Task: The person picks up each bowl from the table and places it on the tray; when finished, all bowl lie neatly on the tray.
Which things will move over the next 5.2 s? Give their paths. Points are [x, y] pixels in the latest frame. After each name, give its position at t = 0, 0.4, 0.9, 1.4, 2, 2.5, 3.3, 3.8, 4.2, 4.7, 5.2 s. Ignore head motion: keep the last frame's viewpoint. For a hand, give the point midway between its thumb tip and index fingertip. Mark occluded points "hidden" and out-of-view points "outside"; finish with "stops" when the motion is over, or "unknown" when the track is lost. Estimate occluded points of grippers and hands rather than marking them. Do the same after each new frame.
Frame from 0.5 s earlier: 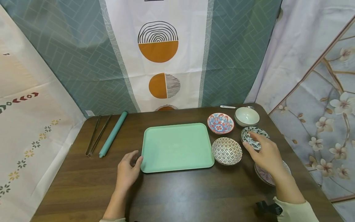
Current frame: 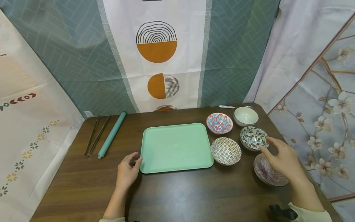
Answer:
purple striped bowl: [271, 170] [271, 170] [271, 170] [271, 170] [270, 164] [261, 154] [238, 141] [222, 138] [209, 136] [195, 131] [182, 130]
right hand: [263, 142] [271, 147] [273, 158] [274, 163] [276, 159] [268, 151] [246, 136] [230, 133] [217, 132] [203, 129] [190, 128]

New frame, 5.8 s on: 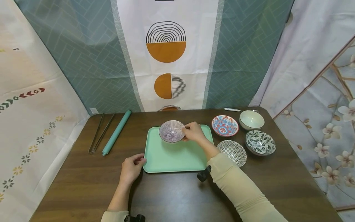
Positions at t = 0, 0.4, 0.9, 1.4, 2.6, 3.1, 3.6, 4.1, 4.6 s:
purple striped bowl: [172, 131] [165, 131] [159, 129] [155, 128] stops
right hand: [180, 130] [173, 130] [166, 129] [163, 129] [184, 133] [205, 126] [226, 126] [240, 128] [258, 131]

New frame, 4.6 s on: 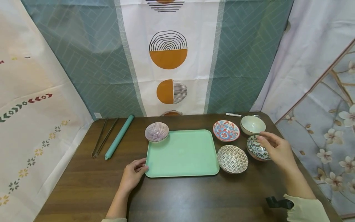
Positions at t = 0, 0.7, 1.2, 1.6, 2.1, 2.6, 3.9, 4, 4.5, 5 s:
green leaf-patterned bowl: [261, 149] [261, 149] [261, 149] [261, 148] [262, 149] [265, 147] [237, 133] [234, 133] [220, 135] [203, 139]
right hand: [259, 136] [275, 139] [277, 144] [272, 146] [272, 147] [274, 143] [245, 128] [242, 128] [228, 128] [211, 131]

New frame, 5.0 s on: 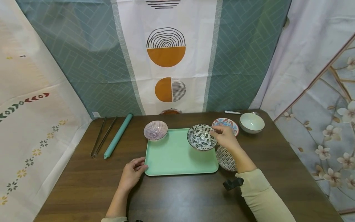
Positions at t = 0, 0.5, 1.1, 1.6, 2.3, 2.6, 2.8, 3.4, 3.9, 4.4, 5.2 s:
green leaf-patterned bowl: [202, 138] [189, 141] [174, 150] [162, 157] [154, 158] stops
left hand: [145, 163] [145, 163] [145, 162] [144, 162] [143, 162] [143, 162] [143, 162] [142, 162] [143, 169] stops
right hand: [210, 130] [196, 133] [180, 142] [167, 148] [160, 150] [163, 148] [168, 144] [193, 139] [212, 137] [232, 131] [259, 125]

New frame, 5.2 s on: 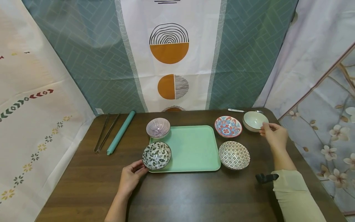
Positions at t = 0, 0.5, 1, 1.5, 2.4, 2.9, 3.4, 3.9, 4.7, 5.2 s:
white bowl with dark rim: [256, 121] [256, 121] [256, 121] [255, 123] [232, 120] [210, 128] [194, 132] [184, 136] [179, 139] [179, 139]
right hand: [263, 123] [265, 123] [266, 123] [265, 125] [243, 118] [221, 124] [204, 128] [192, 133] [187, 134] [191, 131]

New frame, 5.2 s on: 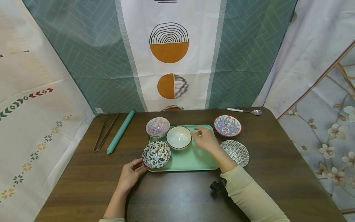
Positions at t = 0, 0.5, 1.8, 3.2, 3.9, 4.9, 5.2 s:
red and blue floral bowl: [227, 126] [227, 126] [227, 126] [220, 123] [206, 129] [202, 127] [202, 127]
right hand: [191, 130] [205, 127] [241, 124] [230, 124] [214, 128] [222, 126] [229, 131]

